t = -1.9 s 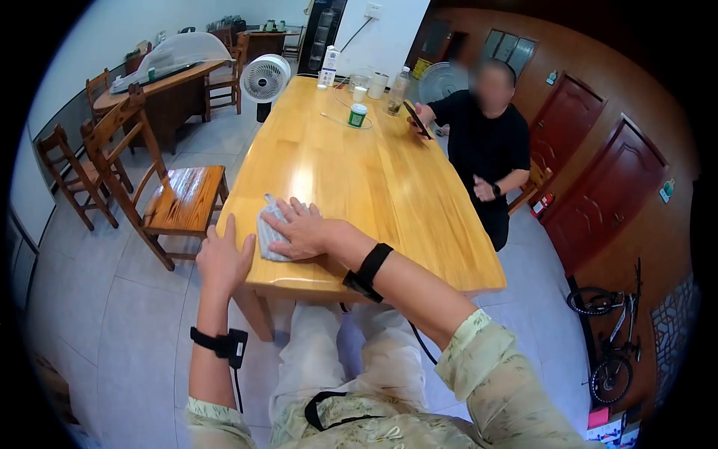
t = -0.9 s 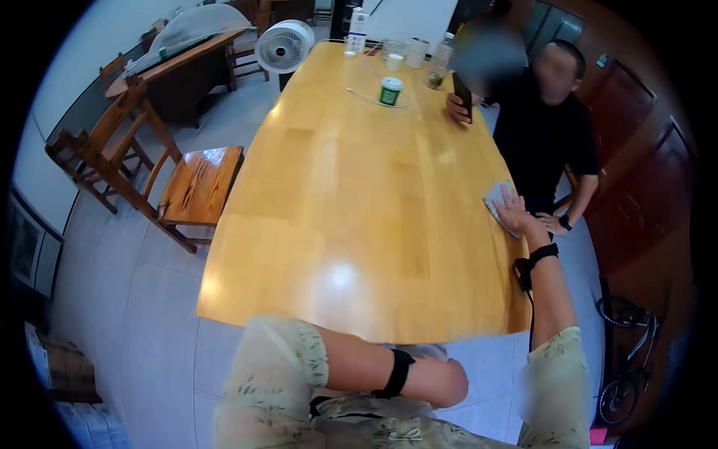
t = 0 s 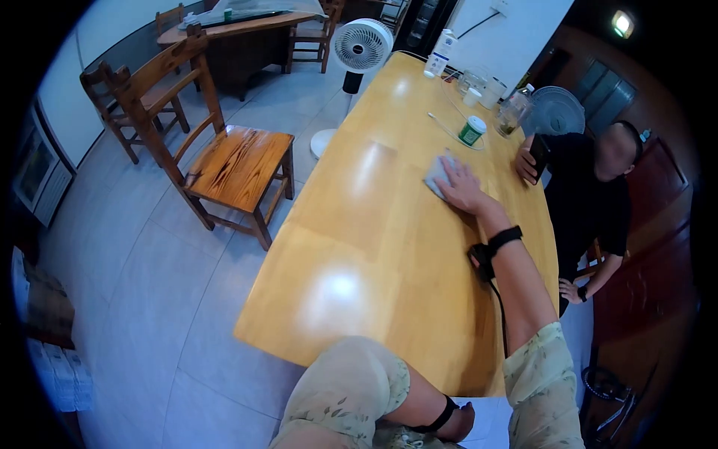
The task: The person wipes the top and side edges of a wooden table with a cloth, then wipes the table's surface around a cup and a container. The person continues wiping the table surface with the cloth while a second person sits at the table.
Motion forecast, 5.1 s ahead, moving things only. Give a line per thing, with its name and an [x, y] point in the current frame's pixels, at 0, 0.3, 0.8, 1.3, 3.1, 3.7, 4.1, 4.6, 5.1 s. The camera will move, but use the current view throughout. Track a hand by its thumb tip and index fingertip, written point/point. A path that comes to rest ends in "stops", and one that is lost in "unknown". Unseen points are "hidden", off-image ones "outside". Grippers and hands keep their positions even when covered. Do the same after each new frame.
gray cloth with hanging loop: [445, 177] [321, 186] [407, 205] [540, 273] [466, 225] [548, 290] [490, 299] [500, 369] [553, 345]
right hand: [433, 178]/[441, 155] [307, 199]/[309, 160] [400, 220]/[399, 181] [533, 278]/[544, 258] [458, 243]/[465, 208] [539, 295]/[552, 277] [475, 322]/[486, 282] [484, 392]/[494, 360] [545, 353]/[558, 327]

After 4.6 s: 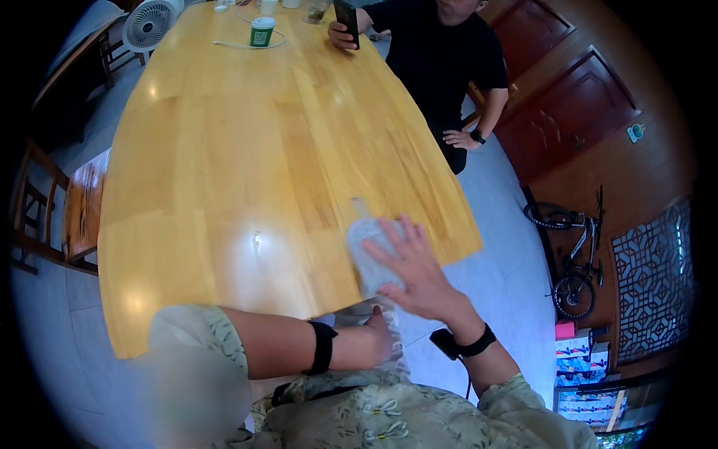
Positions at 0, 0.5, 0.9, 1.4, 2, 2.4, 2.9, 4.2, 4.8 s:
gray cloth with hanging loop: [377, 255] [451, 197] [406, 125] [311, 84] [105, 163] [104, 318] [183, 132] [228, 242] [335, 119]
right hand: [375, 290]/[362, 248] [443, 210]/[449, 176] [389, 131]/[402, 107] [289, 90]/[307, 68] [105, 190]/[99, 160] [124, 350]/[102, 344] [195, 147]/[179, 122] [271, 259]/[252, 250] [331, 129]/[332, 109]

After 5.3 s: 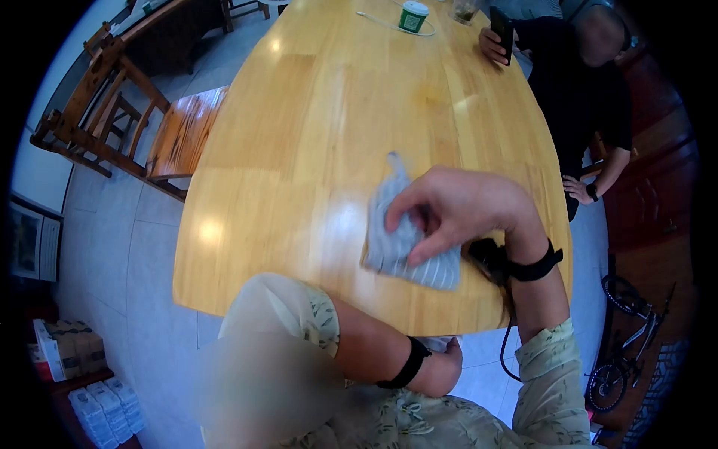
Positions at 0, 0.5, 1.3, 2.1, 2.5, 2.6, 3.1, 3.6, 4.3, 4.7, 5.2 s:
gray cloth with hanging loop: [406, 233] [403, 184] [541, 139] [335, 67] [492, 86] [526, 110] [547, 160] [395, 254] [548, 207] [567, 267] [477, 299]
left hand: [413, 375]/[432, 365] [417, 371]/[428, 365] [415, 375]/[431, 365] [419, 374]/[435, 365] [414, 376]/[430, 367] [408, 379]/[425, 365] [414, 373]/[430, 362] [428, 372]/[438, 364] [427, 369]/[443, 363] [433, 370]/[453, 364] [421, 363]/[443, 362]
right hand: [416, 262]/[399, 222] [419, 193]/[399, 170] [530, 138]/[534, 124] [328, 85]/[322, 63] [478, 91]/[484, 76] [509, 111]/[517, 97] [533, 178]/[539, 150] [412, 311]/[386, 266] [540, 239]/[547, 208] [558, 295]/[565, 267] [461, 342]/[470, 312]

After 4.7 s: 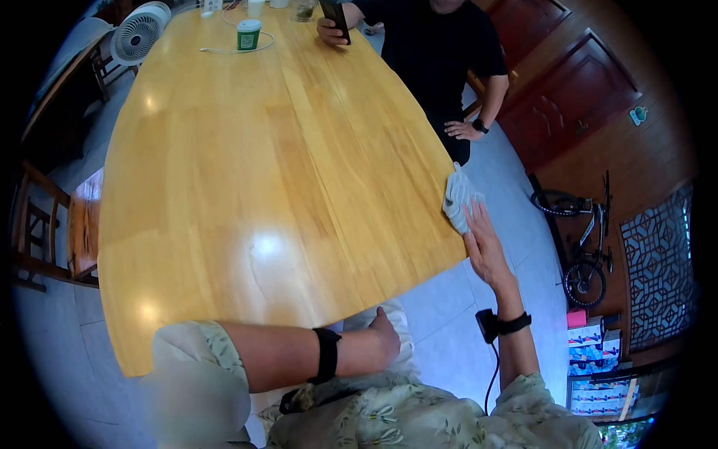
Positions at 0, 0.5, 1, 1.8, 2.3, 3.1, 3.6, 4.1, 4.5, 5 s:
gray cloth with hanging loop: [462, 202] [363, 269] [329, 270] [441, 190] [325, 219] [385, 103] [307, 78] [138, 124] [100, 300] [118, 300]
left hand: [374, 350]/[392, 337] [369, 349]/[390, 339] [360, 349]/[382, 339] [374, 349]/[390, 336] [424, 331]/[457, 314] [412, 335]/[432, 322] [421, 337]/[435, 314] [430, 323]/[445, 296] [429, 334]/[443, 297] [422, 334]/[436, 298]
right hand: [465, 231]/[461, 202] [368, 315]/[363, 284] [323, 316]/[316, 267] [435, 200]/[439, 174] [333, 249]/[307, 206] [368, 110]/[381, 90] [293, 91]/[303, 70] [127, 150]/[127, 121] [135, 330]/[101, 327] [140, 274]/[108, 275]

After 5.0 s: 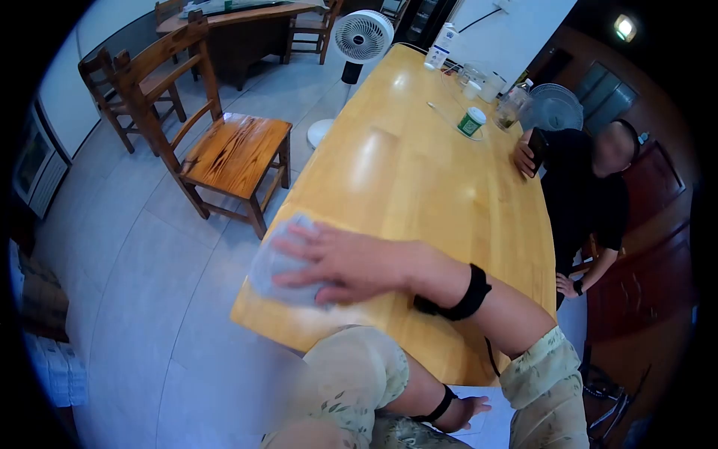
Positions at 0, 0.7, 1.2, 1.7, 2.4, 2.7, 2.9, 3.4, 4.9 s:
gray cloth with hanging loop: [289, 263] [502, 199] [378, 266] [443, 332] [537, 332] [486, 312] [439, 280] [446, 179] [438, 208]
left hand: [463, 428]/[488, 406] [485, 397]/[488, 399] [477, 399]/[485, 396] [451, 426]/[461, 421] [432, 420]/[451, 420] [431, 423]/[445, 421] [433, 421]/[447, 418] [440, 427]/[459, 408] [437, 421]/[455, 421]
right hand: [333, 262]/[296, 236] [496, 207]/[498, 190] [395, 301]/[366, 273] [453, 366]/[435, 347] [529, 346]/[534, 320] [480, 339]/[476, 304] [440, 311]/[428, 271] [436, 190]/[440, 163] [422, 231]/[421, 196]

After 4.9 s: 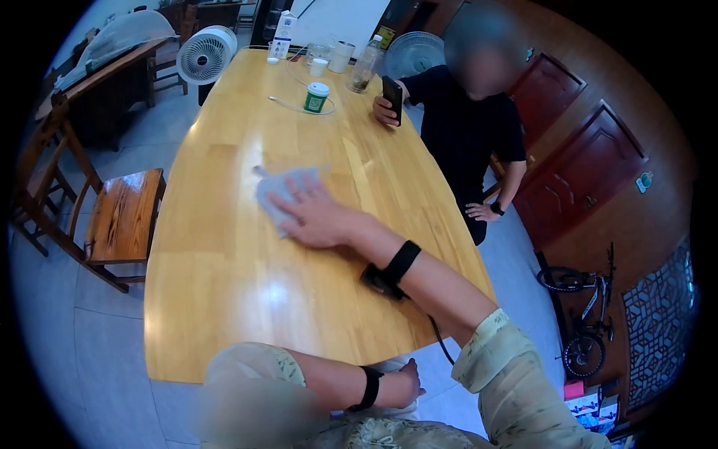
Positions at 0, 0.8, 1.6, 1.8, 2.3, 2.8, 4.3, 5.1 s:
gray cloth with hanging loop: [291, 195] [302, 189] [445, 201] [441, 206] [322, 234] [336, 302] [419, 324] [494, 319]
left hand: [402, 392]/[423, 384] [398, 397]/[416, 389] [397, 394]/[421, 386] [396, 395]/[416, 385] [391, 395]/[411, 386] [399, 393]/[407, 386] [402, 404]/[418, 395] [384, 406]/[418, 391]
right hand: [283, 224]/[271, 191] [290, 216]/[284, 180] [435, 203]/[439, 187] [429, 211]/[431, 192] [319, 268]/[305, 230] [348, 340]/[319, 307] [416, 351]/[413, 331] [498, 317]/[505, 312]

